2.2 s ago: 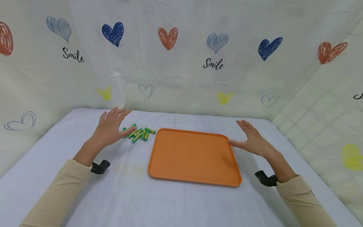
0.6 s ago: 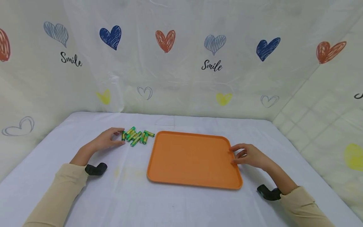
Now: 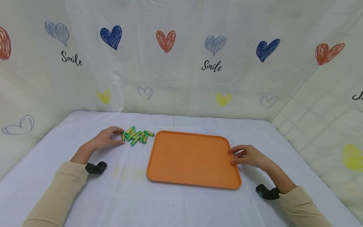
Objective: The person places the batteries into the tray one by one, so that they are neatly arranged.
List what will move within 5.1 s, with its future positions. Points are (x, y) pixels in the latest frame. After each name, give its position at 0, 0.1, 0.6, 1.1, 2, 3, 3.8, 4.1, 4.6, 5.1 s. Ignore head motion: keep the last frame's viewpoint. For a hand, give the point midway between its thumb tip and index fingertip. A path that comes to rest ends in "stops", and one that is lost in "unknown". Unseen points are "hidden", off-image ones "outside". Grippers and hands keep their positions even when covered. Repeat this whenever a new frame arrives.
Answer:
green and yellow battery: (124, 136) (124, 136) (123, 136) (125, 134) (137, 130) (156, 129) (176, 130) (185, 132) (194, 133) (202, 135)
left hand: (129, 138) (128, 138) (128, 137) (131, 135) (142, 132) (161, 131) (181, 132) (190, 134) (200, 135) (208, 138)

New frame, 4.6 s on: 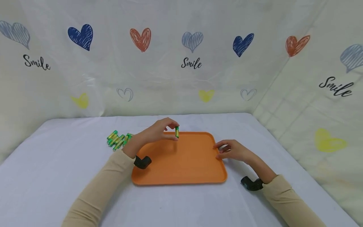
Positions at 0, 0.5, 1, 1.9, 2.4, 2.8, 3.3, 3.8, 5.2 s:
green and yellow battery: (177, 132) (186, 134) (194, 136) (206, 139) (210, 142) (211, 144) (212, 144) (213, 143) (210, 144)
left hand: (183, 134) (192, 135) (199, 137) (211, 140) (216, 144) (219, 147) (219, 145) (219, 145) (212, 145)

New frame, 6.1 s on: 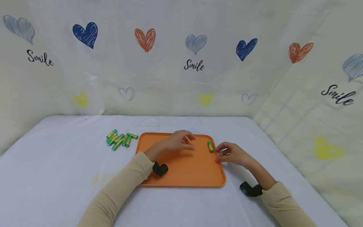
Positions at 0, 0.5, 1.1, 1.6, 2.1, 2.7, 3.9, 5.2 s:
left hand: (200, 145) (190, 141) (175, 138) (158, 133) (140, 130) (127, 128) (117, 133) (114, 133)

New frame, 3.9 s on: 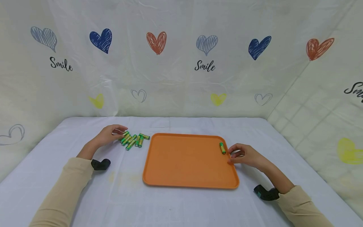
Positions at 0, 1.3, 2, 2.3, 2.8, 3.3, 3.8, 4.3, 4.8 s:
green and yellow battery: (124, 135) (123, 133) (129, 131) (132, 129) (143, 128) (153, 127) (163, 126) (174, 126) (187, 129)
left hand: (130, 133) (127, 133) (133, 131) (137, 130) (148, 127) (157, 127) (167, 126) (178, 127) (192, 130)

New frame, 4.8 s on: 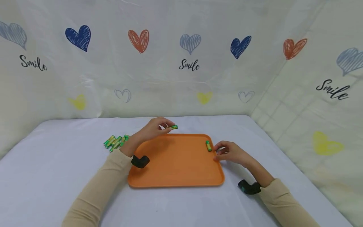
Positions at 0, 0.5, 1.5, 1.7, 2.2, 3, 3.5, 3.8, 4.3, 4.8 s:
green and yellow battery: (172, 128) (182, 131) (196, 139) (197, 139) (197, 143) (204, 144) (207, 146) stops
left hand: (178, 129) (187, 131) (200, 141) (202, 141) (203, 143) (210, 145) (211, 145) (211, 146) (208, 145) (204, 144)

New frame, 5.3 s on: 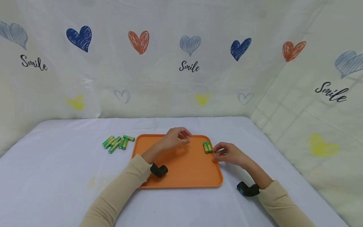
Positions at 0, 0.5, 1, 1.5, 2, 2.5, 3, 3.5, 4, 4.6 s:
left hand: (195, 140) (185, 135) (173, 131) (158, 130) (138, 129) (119, 129) (111, 135) (111, 139) stops

